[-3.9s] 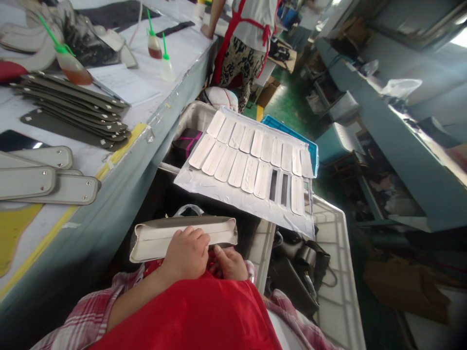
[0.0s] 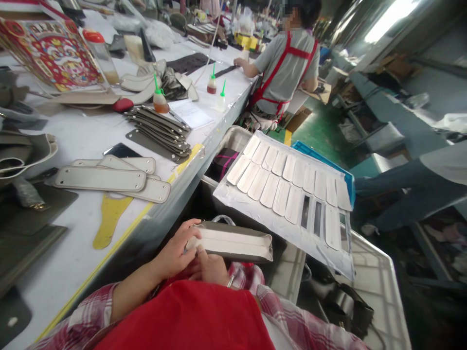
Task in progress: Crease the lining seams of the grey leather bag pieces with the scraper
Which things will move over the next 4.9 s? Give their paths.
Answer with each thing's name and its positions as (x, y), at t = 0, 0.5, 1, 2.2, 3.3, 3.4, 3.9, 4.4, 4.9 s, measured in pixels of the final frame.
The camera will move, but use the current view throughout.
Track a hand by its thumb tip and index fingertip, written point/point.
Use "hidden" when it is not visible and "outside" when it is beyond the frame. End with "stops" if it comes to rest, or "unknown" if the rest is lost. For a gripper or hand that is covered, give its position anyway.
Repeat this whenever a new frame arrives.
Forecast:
grey leather bag with cream lining: (229, 243) (237, 253) (232, 253) (235, 254) stops
left hand: (193, 248)/(202, 239) (202, 253)/(203, 224) (210, 244)/(215, 229) (214, 238)/(220, 232) (215, 228)/(215, 230) (216, 226)/(215, 229) (220, 239)/(223, 231) (226, 223)/(216, 229) (226, 235)/(221, 236)

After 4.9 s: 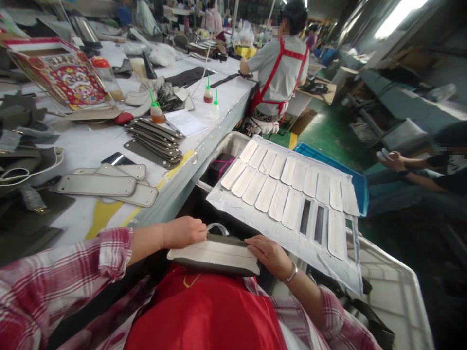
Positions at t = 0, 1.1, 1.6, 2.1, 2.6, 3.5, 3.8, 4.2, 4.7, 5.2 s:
grey leather bag with cream lining: (214, 255) (213, 256) (213, 258) (212, 257) (217, 259) (220, 261) stops
left hand: (204, 238)/(200, 239) (220, 238)/(214, 239) (226, 247)/(222, 244) (229, 235)/(225, 239) (234, 240)/(229, 241) (236, 242)/(236, 242) (241, 247)/(236, 244) (241, 245)/(240, 244) (242, 246)/(243, 247) (240, 248)/(238, 249)

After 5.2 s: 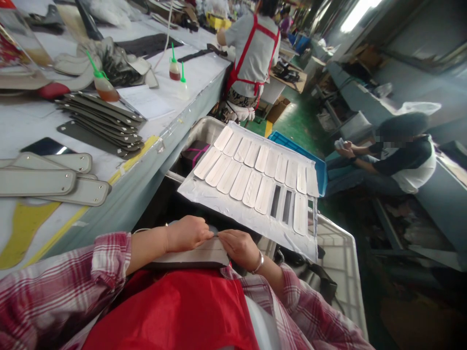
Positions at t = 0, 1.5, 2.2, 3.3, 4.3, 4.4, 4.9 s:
grey leather bag with cream lining: (187, 258) (188, 253) (188, 251) (182, 251) (171, 250) (171, 250) (165, 249)
left hand: (208, 239)/(207, 240) (197, 239)/(204, 236) (195, 241)/(202, 238) (177, 240)/(187, 238) (155, 236)/(166, 235) (155, 236)/(166, 235) (140, 235)/(153, 233)
right hand: (222, 239)/(216, 237) (213, 237)/(207, 231) (204, 236)/(197, 236) (191, 235)/(184, 235) (173, 234)/(172, 231) (173, 233)/(171, 231) (160, 233)/(155, 230)

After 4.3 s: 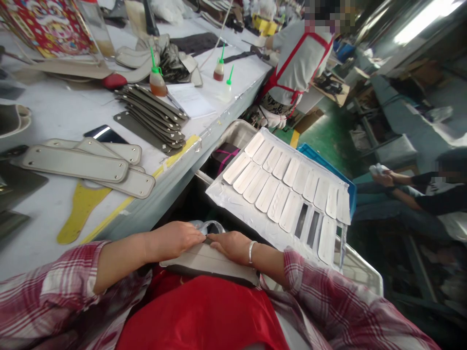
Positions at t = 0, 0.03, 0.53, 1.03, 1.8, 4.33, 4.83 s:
grey leather bag with cream lining: (209, 262) (209, 262) (204, 261) (206, 261) (215, 262) (233, 319) (221, 273)
yellow plastic scraper: (82, 209) (82, 209) (82, 209) (82, 209) (82, 209) (218, 245) (296, 287)
left hand: (195, 243)/(203, 244) (195, 243)/(203, 244) (181, 241)/(192, 240) (179, 241)/(188, 240) (192, 241)/(188, 242) (182, 333)/(209, 345) (256, 258)/(253, 248)
right hand: (211, 244)/(206, 239) (211, 244)/(206, 239) (199, 241)/(192, 235) (187, 238)/(186, 237) (230, 249)/(219, 240) outside/(204, 302) (309, 290)/(299, 304)

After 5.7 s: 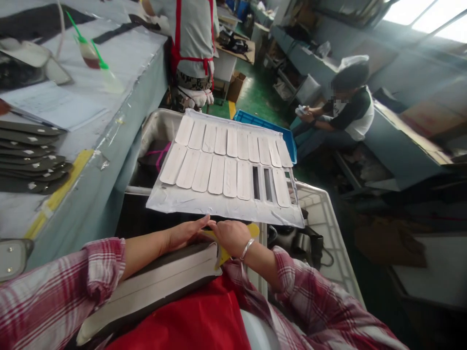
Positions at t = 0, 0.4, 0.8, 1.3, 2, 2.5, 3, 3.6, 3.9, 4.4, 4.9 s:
grey leather bag with cream lining: (155, 287) (151, 290) (149, 296) (148, 300) (150, 297) (157, 294) (155, 295) (165, 294) (162, 295) (152, 299) (127, 309)
yellow plastic scraper: (228, 245) (227, 248) (227, 250) (228, 252) (225, 248) (225, 246) (218, 244) (191, 230) (240, 223) (170, 236) (133, 242)
left hand: (210, 215)/(221, 227) (209, 225)/(215, 239) (209, 231)/(207, 253) (209, 230)/(209, 252) (206, 230)/(207, 247) (208, 246)/(202, 261) (201, 252)/(202, 252) (175, 261)/(173, 243) (91, 311)/(93, 271) (3, 340)/(87, 282) (35, 312)/(102, 273)
right hand: (210, 228)/(215, 231) (208, 233)/(215, 238) (209, 238)/(214, 242) (208, 237)/(215, 243) (204, 238)/(211, 242) (200, 237)/(210, 242) (189, 239)/(199, 242) (166, 245)/(175, 240) (230, 222)/(229, 210) (119, 254)/(147, 248) (45, 275)/(90, 259)

